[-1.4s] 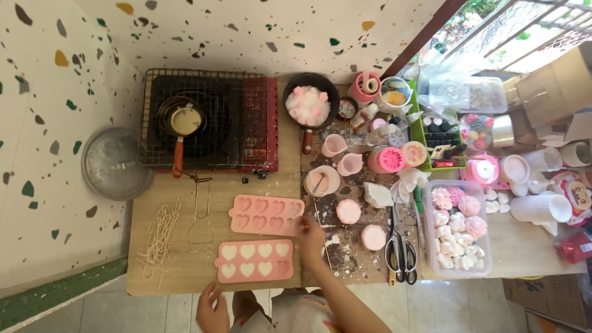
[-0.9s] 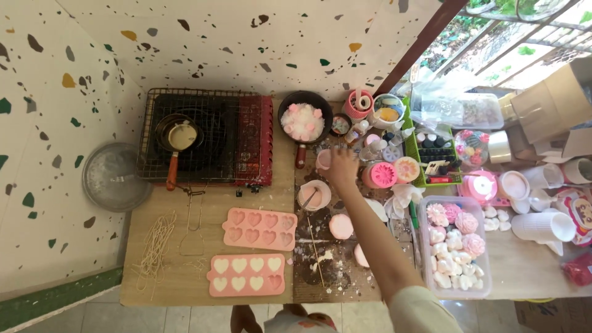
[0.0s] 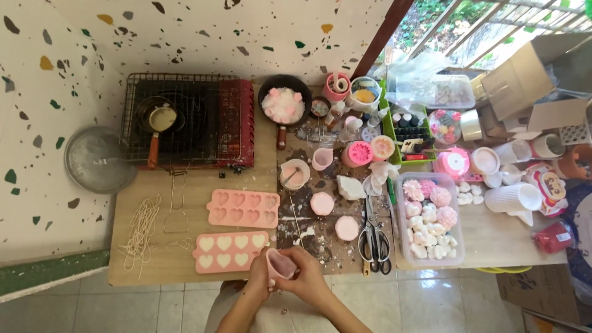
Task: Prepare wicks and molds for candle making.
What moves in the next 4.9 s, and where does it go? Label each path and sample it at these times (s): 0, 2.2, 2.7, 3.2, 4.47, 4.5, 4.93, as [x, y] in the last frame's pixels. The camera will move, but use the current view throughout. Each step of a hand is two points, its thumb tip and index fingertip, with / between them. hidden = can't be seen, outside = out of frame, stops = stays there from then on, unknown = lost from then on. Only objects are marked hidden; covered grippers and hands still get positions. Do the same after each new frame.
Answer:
small translucent pink pouring cup: [280, 265] hidden [301, 200] stops
clear measuring cup with pink wax: [295, 174] [296, 144] [300, 150] stops
small metal stirring spoon: [290, 176] [290, 176] [290, 176] [294, 147] [168, 104] [169, 105] [157, 123]
right hand: [275, 279]/[279, 254] [263, 141]/[262, 137] [160, 169]/[173, 176] [292, 159]/[298, 149] [172, 106]/[172, 102] [173, 105]/[173, 102] [162, 121]/[162, 117]

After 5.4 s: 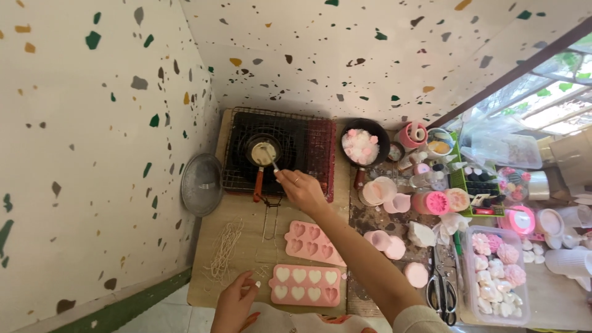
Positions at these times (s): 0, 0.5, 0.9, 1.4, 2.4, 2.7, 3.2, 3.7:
pink silicone heart mold with white wax hearts: [305, 285] [305, 285] [304, 283] [309, 288] [322, 285] [370, 268] [382, 289] [376, 283]
small metal stirring spoon: [271, 159] [383, 190] [373, 191] stops
left hand: [255, 286]/[250, 272] [271, 292]/[265, 280] [267, 279]/[263, 281] [282, 279]/[276, 280] [312, 276]/[310, 271] [351, 276]/[350, 266] [370, 272]/[368, 265] [367, 266]/[365, 256]
right hand: [281, 181]/[277, 172] [399, 193]/[401, 189] [378, 252]/[377, 257] outside [343, 279]/[343, 281] [357, 278]/[366, 275] [388, 275]/[392, 282] [416, 275]/[397, 281]

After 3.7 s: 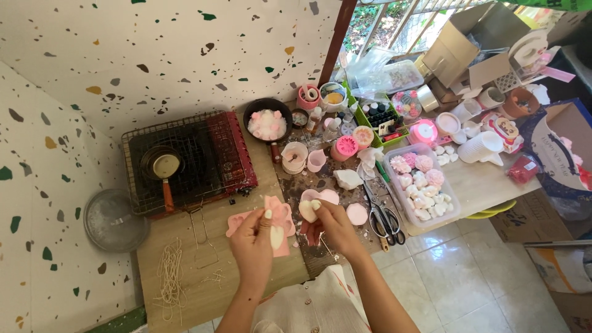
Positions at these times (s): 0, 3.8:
pink silicone heart mold with white wax hearts: [278, 225] [437, 160]
white wax heart: [307, 210] [441, 151]
left hand: [270, 216]/[270, 208] [364, 173]/[369, 159]
right hand: [316, 204]/[305, 217] [441, 147]/[434, 138]

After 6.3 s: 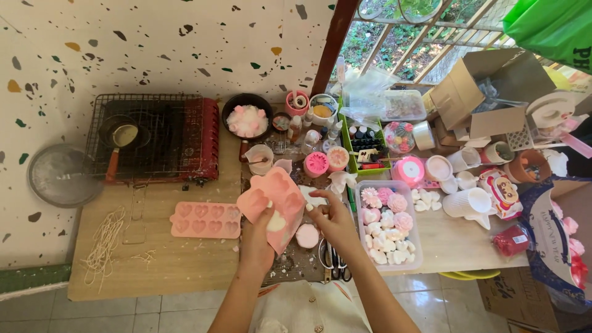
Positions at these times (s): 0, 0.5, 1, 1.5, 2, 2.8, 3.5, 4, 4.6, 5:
pink silicone heart mold with white wax hearts: [273, 205] [325, 218] [325, 230] [318, 243] [289, 250] [318, 233] [333, 238] [352, 228] [342, 211] [327, 199]
left hand: [269, 205]/[272, 198] [322, 241]/[309, 205] [319, 219]/[315, 202] [309, 217]/[306, 208] [285, 212]/[289, 212] [147, 146]/[154, 145] [85, 102]/[87, 101] [254, 204]/[243, 152] [329, 219]/[334, 211] [315, 214]/[328, 222]
right hand: [310, 207]/[311, 199] [338, 206]/[315, 195] [329, 213]/[311, 201] [331, 215]/[306, 206] [301, 215]/[298, 213] [329, 224]/[332, 213] [352, 231]/[355, 223] [366, 207]/[357, 186] [379, 192]/[373, 185] [329, 223]/[335, 237]

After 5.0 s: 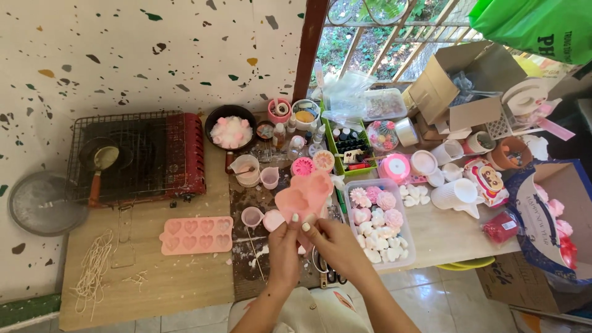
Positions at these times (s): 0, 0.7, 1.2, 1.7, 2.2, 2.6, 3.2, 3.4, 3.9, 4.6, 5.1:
pink silicone heart mold with white wax hearts: [304, 203] [293, 216] [251, 245] [262, 248] [273, 251] [303, 228] [318, 189] [324, 197] [296, 209] [230, 201] [231, 198]
handful of white wax hearts: hidden [314, 231] [417, 213] [408, 196] hidden hidden hidden hidden hidden hidden hidden
left hand: [294, 219]/[309, 226] [276, 217]/[286, 225] [227, 241]/[237, 236] unknown
right hand: [305, 227]/[314, 240] [313, 237]/[306, 241] [411, 215]/[413, 213] [400, 200]/[405, 195] [408, 198]/[408, 189] [374, 193]/[371, 184] [334, 186]/[328, 176] [338, 194]/[335, 187] [307, 211]/[308, 204] [257, 219]/[271, 234] [254, 219]/[256, 238]

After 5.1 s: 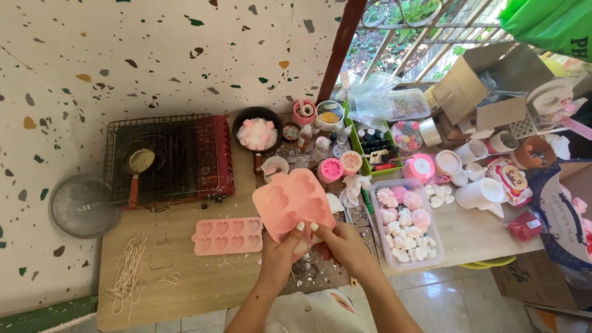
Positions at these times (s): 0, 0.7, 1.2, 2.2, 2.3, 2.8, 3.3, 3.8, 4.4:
pink silicone heart mold with white wax hearts: [293, 208] [283, 211] [301, 213] [270, 212] [264, 215] [273, 220] [283, 224] [293, 229] [293, 230]
handful of white wax hearts: hidden [329, 242] [323, 253] [347, 243] [363, 240] [436, 207] hidden hidden hidden
left hand: [299, 223]/[302, 218] [287, 219]/[291, 212] [297, 222]/[298, 218] [275, 222]/[274, 216] [271, 227]/[269, 221] unknown
right hand: [318, 228]/[318, 247] [329, 243]/[316, 241] [313, 232]/[308, 253] [346, 240]/[332, 248] [367, 232]/[346, 237] [435, 200]/[435, 199] [429, 189]/[433, 182] [417, 184]/[418, 180] [325, 228]/[326, 224]

